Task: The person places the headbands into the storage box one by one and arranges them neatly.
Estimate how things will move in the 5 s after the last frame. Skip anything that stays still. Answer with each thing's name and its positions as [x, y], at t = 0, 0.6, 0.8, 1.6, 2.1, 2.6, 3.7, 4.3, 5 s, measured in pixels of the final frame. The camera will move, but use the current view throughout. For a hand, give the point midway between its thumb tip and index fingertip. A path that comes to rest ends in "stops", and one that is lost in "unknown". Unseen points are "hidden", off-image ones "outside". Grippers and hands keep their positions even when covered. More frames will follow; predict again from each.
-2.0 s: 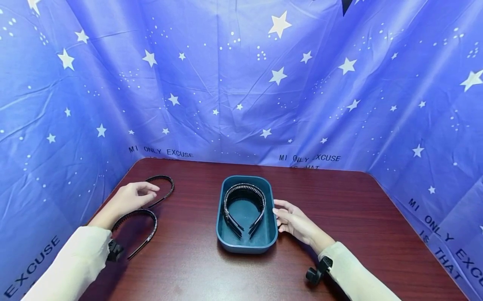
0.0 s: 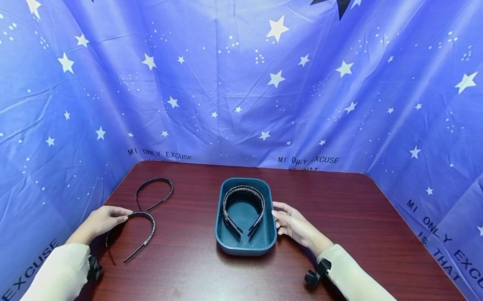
black toothed headband: [131, 236] [132, 235] [133, 235] [150, 225] [161, 218] [171, 213] [198, 202] [216, 200] [229, 199]
left hand: [130, 216] [131, 216] [132, 215] [146, 208] [154, 202] [164, 197] [191, 186] [208, 183] [221, 183]

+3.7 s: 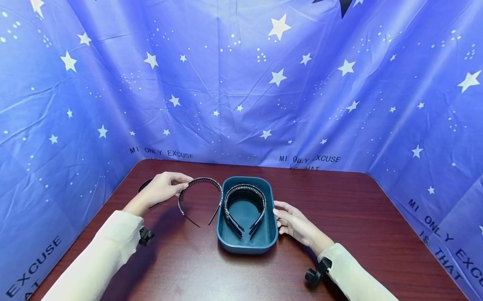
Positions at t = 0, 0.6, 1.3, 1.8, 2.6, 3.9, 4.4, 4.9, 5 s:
black toothed headband: [200, 200] [218, 198] [231, 198] [242, 201] [246, 201] stops
left hand: [193, 184] [210, 181] [222, 181] [233, 182] [237, 184] stops

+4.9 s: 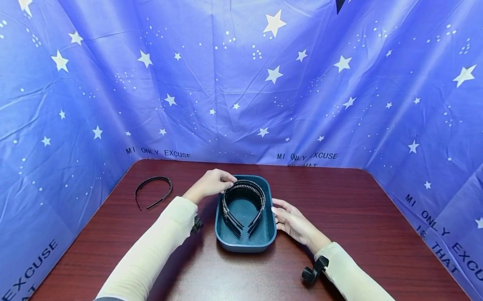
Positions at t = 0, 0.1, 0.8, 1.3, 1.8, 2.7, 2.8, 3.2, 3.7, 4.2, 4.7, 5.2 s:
left hand: [238, 184] [238, 183] [237, 182] [236, 183] [236, 184] [231, 180] [229, 179] [213, 177] [184, 175] [154, 174] [144, 177] [143, 182]

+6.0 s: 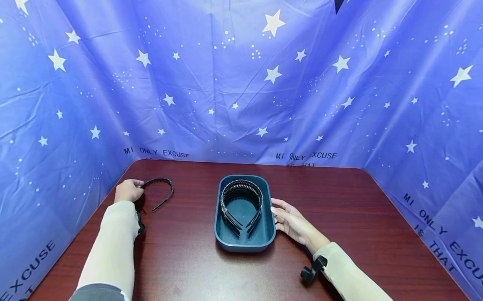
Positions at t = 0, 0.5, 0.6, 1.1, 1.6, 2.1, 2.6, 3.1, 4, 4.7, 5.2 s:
black toothed headband: [155, 194] [158, 195] [158, 194] [160, 193] [165, 186] [174, 180] [185, 178] [199, 179] [228, 188] [240, 195] [243, 198]
left hand: [143, 189] [146, 188] [145, 187] [146, 183] [154, 176] [163, 170] [173, 167] [186, 167] [215, 177] [227, 182] [230, 186]

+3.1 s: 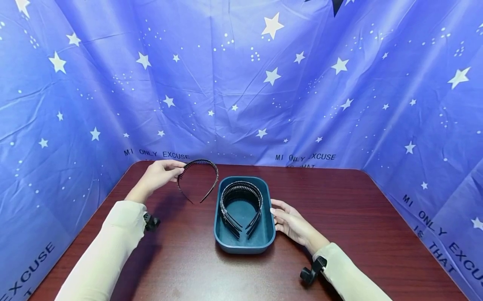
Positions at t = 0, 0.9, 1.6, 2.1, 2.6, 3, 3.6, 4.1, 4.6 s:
black toothed headband: [198, 180] [227, 189] [239, 196] [242, 199] stops
left hand: [186, 168] [214, 178] [226, 183] [229, 187] [230, 188] [229, 188] [229, 188] [228, 187] [221, 186]

